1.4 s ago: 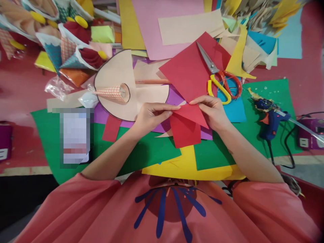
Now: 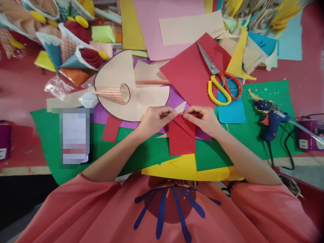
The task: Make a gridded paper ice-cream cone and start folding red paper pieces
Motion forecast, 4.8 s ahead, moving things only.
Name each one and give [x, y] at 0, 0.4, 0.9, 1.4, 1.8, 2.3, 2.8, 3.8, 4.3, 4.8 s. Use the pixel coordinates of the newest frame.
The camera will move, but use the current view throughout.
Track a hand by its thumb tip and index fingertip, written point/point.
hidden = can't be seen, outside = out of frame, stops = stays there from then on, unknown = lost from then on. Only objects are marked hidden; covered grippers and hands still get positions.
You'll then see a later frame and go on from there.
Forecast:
red paper piece with diagonal crease: [182, 133] [182, 132] [181, 129] [181, 128] [180, 122] [180, 122] [182, 122] [181, 124] [182, 121] [183, 126]
left hand: [181, 112]/[176, 118] [179, 110]/[175, 116] [176, 109]/[171, 115] [176, 107]/[169, 114] [170, 101]/[165, 109] [171, 101]/[165, 110] [176, 107]/[177, 103] [178, 114]/[178, 105] [178, 116]/[174, 98] [181, 123]/[182, 103]
right hand: [181, 115]/[183, 118] [184, 113]/[185, 117] [189, 106]/[192, 117] [193, 102]/[192, 113] [192, 109]/[184, 96] [190, 110]/[184, 99] [191, 104]/[192, 109] [188, 111]/[184, 100] [195, 107]/[194, 85] [196, 98]/[197, 100]

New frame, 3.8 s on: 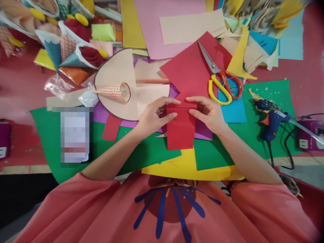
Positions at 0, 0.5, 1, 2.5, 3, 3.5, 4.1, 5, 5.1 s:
red paper piece with diagonal crease: [181, 124] [182, 121] [183, 125] [175, 104] [176, 105] [172, 109] [173, 112] [176, 115] [176, 115]
scissors with yellow and red handles: [217, 72] [217, 72] [217, 72] [216, 73] [252, 47] [238, 87] [225, 124] [218, 123] [218, 123]
left hand: [178, 113]/[179, 105] [178, 116]/[175, 97] [182, 122]/[182, 102] [170, 108]/[175, 92] [169, 110]/[176, 93] [168, 112]/[174, 95] [169, 116]/[172, 100] [170, 119]/[175, 103] [170, 119]/[175, 103]
right hand: [188, 110]/[185, 99] [196, 107]/[195, 84] [196, 97]/[198, 99] [213, 91]/[223, 78] [234, 66]/[245, 48] unknown

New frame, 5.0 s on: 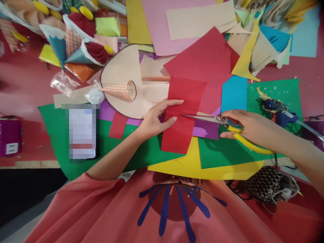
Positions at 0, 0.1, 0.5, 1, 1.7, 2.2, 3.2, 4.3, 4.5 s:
red paper piece with diagonal crease: [182, 114] [182, 114] [182, 114] [183, 115] [183, 116] [185, 118] [185, 119] stops
left hand: [176, 118]/[182, 102] [177, 118]/[182, 102] [177, 118]/[182, 102] [177, 118]/[183, 102] [178, 119]/[184, 103] [179, 121]/[186, 105] [179, 121]/[187, 105] stops
right hand: [217, 135]/[217, 117] [217, 135]/[217, 117] [216, 134]/[215, 117] [217, 135]/[216, 119] [219, 135]/[217, 122] [216, 137]/[214, 122] [214, 138]/[215, 124] [212, 138]/[211, 125] [212, 138]/[211, 125]

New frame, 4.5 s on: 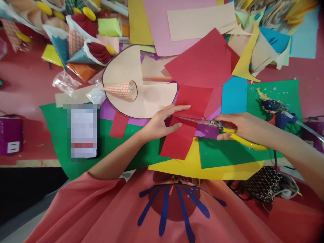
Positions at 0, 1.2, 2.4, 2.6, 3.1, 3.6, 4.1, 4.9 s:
red paper piece with diagonal crease: [187, 120] [161, 68] [215, 82] [215, 81] [209, 89] [192, 99] [191, 111] [201, 108]
scissors with yellow and red handles: [220, 126] [220, 100] [216, 81] stops
small red paper rectangle: hidden [173, 123] [175, 110] [177, 108] [170, 93] [162, 77] stops
left hand: [180, 123]/[190, 107] [172, 107]/[163, 78] [165, 97]/[165, 95] [162, 95]/[159, 97] unknown
right hand: [212, 138]/[211, 125] [212, 107]/[217, 98] [223, 89]/[218, 83] [222, 89]/[216, 83] [222, 92]/[217, 86] [202, 103]/[202, 101] [200, 102]/[196, 98] [205, 89]/[204, 102]

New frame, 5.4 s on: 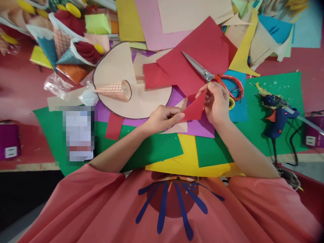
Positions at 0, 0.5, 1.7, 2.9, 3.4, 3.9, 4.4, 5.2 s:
red paper piece with diagonal crease: [195, 109] [186, 83] [178, 90] [179, 92] [180, 91] [183, 93] [182, 95] [181, 109]
left hand: [188, 113]/[171, 123] [179, 96]/[171, 105] [167, 89]/[162, 95] [169, 91]/[163, 97] [171, 92]/[164, 97] [171, 98]/[168, 90] [179, 101]/[172, 103] [180, 103]/[171, 88]
right hand: [206, 82]/[200, 92] [200, 89]/[196, 98] [196, 92]/[195, 98] [187, 132]/[174, 128] [195, 103]/[189, 101] [194, 102]/[195, 103] [191, 104]/[196, 105] [183, 114]/[189, 97]

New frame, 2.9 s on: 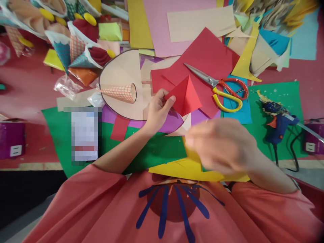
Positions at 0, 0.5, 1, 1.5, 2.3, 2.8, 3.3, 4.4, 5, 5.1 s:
red paper piece with diagonal crease: [185, 97] [187, 96] [189, 98] [188, 99] [187, 113] [185, 107] [184, 109] [178, 111] [179, 113] [180, 113]
left hand: [177, 95]/[169, 101] [179, 97]/[170, 101] [178, 102]/[175, 94] [185, 105]/[177, 107] [186, 108]/[178, 93] [188, 108]/[187, 107] [188, 109]/[186, 106] [187, 110]/[179, 110] [188, 112]/[181, 115] [188, 112]/[180, 115]
right hand: [195, 135]/[182, 131] [199, 107]/[194, 105] [199, 106]/[200, 107] [196, 109]/[201, 110] [189, 118]/[195, 102] [190, 115]/[194, 104] [196, 111]/[196, 113] [194, 110]/[194, 113] [189, 114]/[191, 117] [189, 114]/[192, 117]

